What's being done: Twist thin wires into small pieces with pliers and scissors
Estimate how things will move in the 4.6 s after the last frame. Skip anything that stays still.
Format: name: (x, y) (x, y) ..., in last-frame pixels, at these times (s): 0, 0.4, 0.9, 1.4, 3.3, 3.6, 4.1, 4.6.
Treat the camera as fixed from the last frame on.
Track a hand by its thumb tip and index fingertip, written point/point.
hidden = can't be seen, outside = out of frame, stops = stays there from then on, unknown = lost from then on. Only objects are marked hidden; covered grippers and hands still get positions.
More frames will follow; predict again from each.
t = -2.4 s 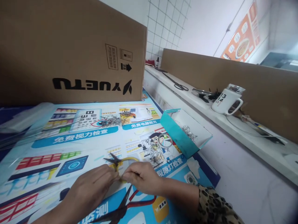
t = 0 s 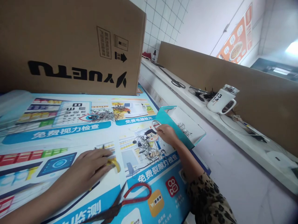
left hand: (112, 168)/(115, 162) (111, 168)/(115, 161) (110, 167)/(114, 162) (110, 167)/(113, 162) (110, 167)/(113, 163) (109, 168)/(111, 165) (109, 166)/(112, 162) (110, 166)/(111, 168)
right hand: (159, 132)/(158, 133) (165, 148)/(166, 145) (153, 147)/(152, 147) (148, 133)/(139, 129) (166, 151)/(167, 152) (167, 156)/(168, 156) (152, 175)/(154, 176) (154, 156)/(155, 155)

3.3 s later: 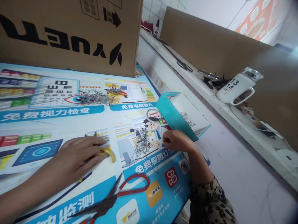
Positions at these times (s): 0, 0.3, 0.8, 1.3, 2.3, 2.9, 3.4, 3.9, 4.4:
left hand: (104, 158)/(108, 152) (103, 159)/(105, 155) (103, 156)/(107, 152) (103, 157)/(104, 158) (104, 157)/(106, 155) stops
right hand: (167, 143)/(168, 144) (168, 148)/(169, 147) (151, 168)/(153, 168) (154, 147)/(155, 147) (148, 145)/(149, 136) (157, 135)/(157, 136) (161, 126)/(158, 125) stops

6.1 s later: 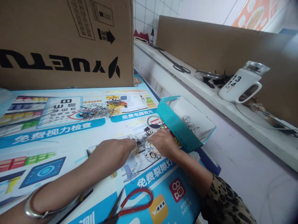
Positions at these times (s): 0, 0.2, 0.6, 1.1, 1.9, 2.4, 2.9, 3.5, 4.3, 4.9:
small thin wire piece: hidden (130, 141) (128, 140) (125, 137) (126, 138) (137, 146) (133, 147) (125, 150) (127, 149) (137, 155)
right hand: (151, 141)/(148, 141) (156, 138)/(154, 138) (152, 151)/(154, 152) (159, 139)/(159, 141) (160, 133)/(160, 132) (147, 142)/(148, 143) (135, 144)/(137, 143) (130, 155)/(127, 154) (136, 153)/(130, 153) (139, 149)/(135, 148)

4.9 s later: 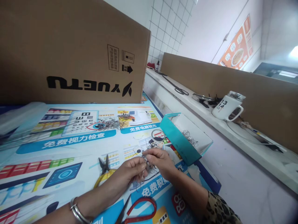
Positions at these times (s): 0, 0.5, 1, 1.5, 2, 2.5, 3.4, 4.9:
thin curved wire: hidden hidden hidden hidden (119, 140) (119, 140) (122, 142) (121, 150)
small thin wire piece: (146, 161) (147, 162) (144, 160) (163, 140) (156, 149) (158, 152) hidden hidden
left hand: (147, 163)/(147, 168) (148, 165)/(148, 171) (142, 156)/(144, 163) (141, 154)/(142, 157) (119, 141)/(120, 144) (126, 145)/(125, 146) (125, 147)/(128, 148) (123, 157)/(125, 160)
right hand: (148, 156)/(144, 155) (147, 154)/(148, 157) (149, 154)/(151, 159) (171, 138)/(168, 143) (162, 143)/(159, 149) (158, 150)/(159, 154) (153, 155)/(152, 148) (157, 154)/(157, 153)

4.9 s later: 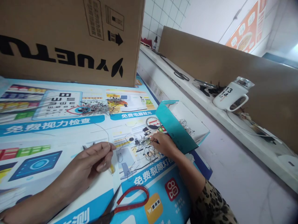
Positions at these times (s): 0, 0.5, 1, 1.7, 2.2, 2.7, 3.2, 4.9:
right hand: (152, 143)/(152, 141) (163, 134)/(162, 135) (161, 137)/(160, 138) (158, 135)/(157, 136) (135, 160)/(126, 157) (164, 140)/(163, 141) (163, 138)/(164, 140) unknown

